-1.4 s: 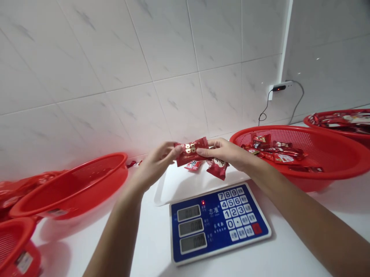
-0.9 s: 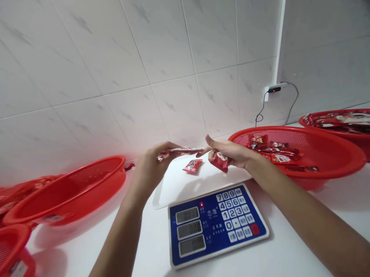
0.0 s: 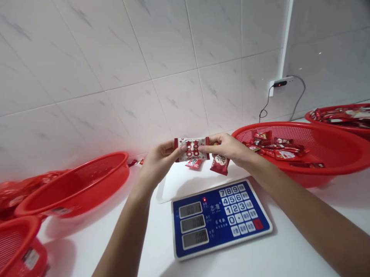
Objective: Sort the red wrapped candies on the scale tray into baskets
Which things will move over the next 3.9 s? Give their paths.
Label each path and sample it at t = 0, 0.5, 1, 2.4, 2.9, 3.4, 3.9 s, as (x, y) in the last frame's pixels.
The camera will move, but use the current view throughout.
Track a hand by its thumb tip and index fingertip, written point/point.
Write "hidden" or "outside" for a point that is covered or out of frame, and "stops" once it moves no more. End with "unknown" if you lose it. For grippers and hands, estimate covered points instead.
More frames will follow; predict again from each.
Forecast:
large red candy packet with gold characters: (192, 149) (194, 152) (195, 156) (196, 147) (195, 158) (204, 172) (204, 172)
red candy with round white label: (220, 163) (221, 164) (223, 166) (221, 160) (221, 164) (214, 152) (193, 151)
left hand: (189, 145)/(189, 145) (195, 151)/(194, 153) (191, 153)/(186, 158) (187, 141)/(184, 138) (192, 153)/(187, 153) (201, 151)/(199, 150) (199, 158)/(191, 155)
right hand: (195, 150)/(195, 149) (198, 154)/(199, 154) (200, 157)/(197, 157) (202, 147)/(195, 135) (205, 155)/(196, 145) (204, 131)/(204, 131) (195, 149)/(195, 154)

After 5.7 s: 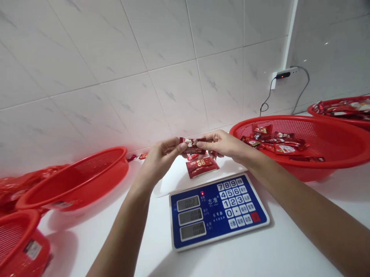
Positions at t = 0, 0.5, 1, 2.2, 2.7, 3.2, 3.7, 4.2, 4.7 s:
red candy with round white label: (192, 145) (169, 144) (176, 151) (182, 166) stops
pink-red candy with gold end: hidden hidden (204, 141) (191, 150) (189, 143) (189, 148) (190, 152) (189, 147) (192, 143)
left hand: (193, 143)/(189, 156) (168, 142)/(164, 151) (172, 148)/(169, 157) (193, 148)/(184, 158) (184, 145)/(180, 147) (194, 153)/(189, 160) (189, 152)/(186, 166) (190, 152)/(187, 154) (189, 138)/(191, 146)
right hand: (191, 144)/(187, 147) (200, 137)/(198, 135) (200, 145)/(194, 139) (189, 155)/(191, 157) (190, 135)/(189, 151) (193, 148)/(193, 142) (197, 150)/(195, 145) (193, 148)/(191, 141) (185, 143)/(193, 148)

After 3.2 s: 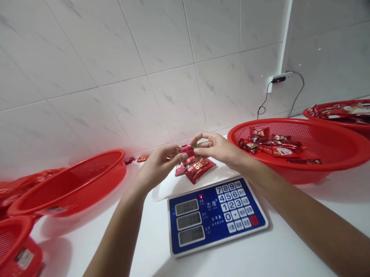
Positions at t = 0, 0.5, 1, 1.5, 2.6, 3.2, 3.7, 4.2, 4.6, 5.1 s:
left hand: (193, 156)/(188, 163) (189, 156)/(185, 169) (189, 155)/(186, 158) (188, 141)/(190, 150) (192, 147)/(189, 160) (188, 154)/(181, 161) (186, 149)/(183, 154) (193, 154)/(188, 156) (190, 161)/(185, 162) (190, 160)/(189, 159)
right hand: (192, 151)/(192, 146) (196, 153)/(194, 148) (192, 151)/(190, 145) (184, 146)/(193, 151) (182, 153)/(191, 155) (187, 156)/(194, 166) (188, 154)/(195, 165) (186, 152)/(193, 157) (186, 150)/(193, 156) (189, 145)/(193, 154)

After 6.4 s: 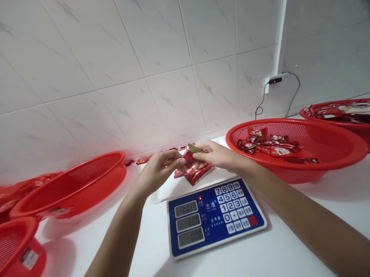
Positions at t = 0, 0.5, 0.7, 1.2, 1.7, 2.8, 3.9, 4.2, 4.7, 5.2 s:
pink-red candy with gold end: (190, 155) (181, 148) (180, 147) (186, 169) (186, 169) (186, 169) hidden hidden hidden hidden
left hand: (187, 160)/(183, 169) (180, 151)/(178, 159) (177, 151)/(177, 158) (161, 145)/(162, 150) (163, 145)/(164, 152) (167, 149)/(167, 156) (184, 160)/(179, 170) (178, 158)/(176, 168) (172, 143)/(175, 144) (187, 158)/(181, 166)
right hand: (189, 157)/(188, 161) (199, 137)/(193, 134) (207, 128)/(202, 125) (246, 148)/(242, 139) (259, 162)/(247, 141) (257, 159)/(261, 157) (195, 160)/(184, 161) (194, 152)/(188, 158) (194, 158)/(189, 147) (189, 153)/(192, 160)

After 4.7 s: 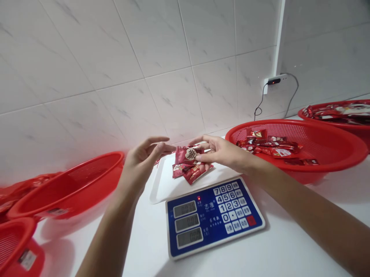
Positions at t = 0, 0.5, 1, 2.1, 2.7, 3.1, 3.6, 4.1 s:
red candy with round white label: (187, 155) (190, 161) (192, 162) (188, 158) (189, 162) (191, 163) (189, 160) (190, 155)
left hand: (171, 143)/(174, 144) (186, 159)/(180, 166) (188, 160)/(182, 168) (185, 158)/(178, 164) (185, 161)/(179, 167) (187, 161)/(181, 169) (186, 158)/(178, 166) (188, 160)/(185, 158)
right hand: (193, 159)/(188, 147) (188, 154)/(192, 161) (190, 157)/(194, 160) (194, 156)/(191, 160) (192, 157)/(195, 166) (192, 158)/(199, 164) (190, 153)/(194, 162) (192, 158)/(191, 160)

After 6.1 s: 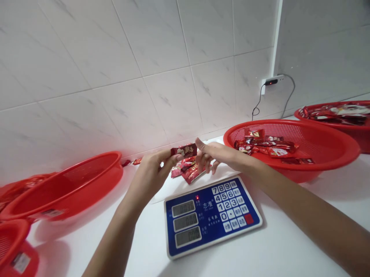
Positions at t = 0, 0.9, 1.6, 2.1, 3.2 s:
red candy with round white label: (185, 151) (188, 154) stops
left hand: (180, 155)/(175, 168) (186, 161)/(181, 170) (190, 160)/(183, 174) (188, 154)/(187, 168) (189, 155)/(183, 169)
right hand: (187, 140)/(196, 167) (186, 158)/(190, 162) (187, 154)/(190, 155) (182, 162)/(182, 161) (187, 160)/(186, 162)

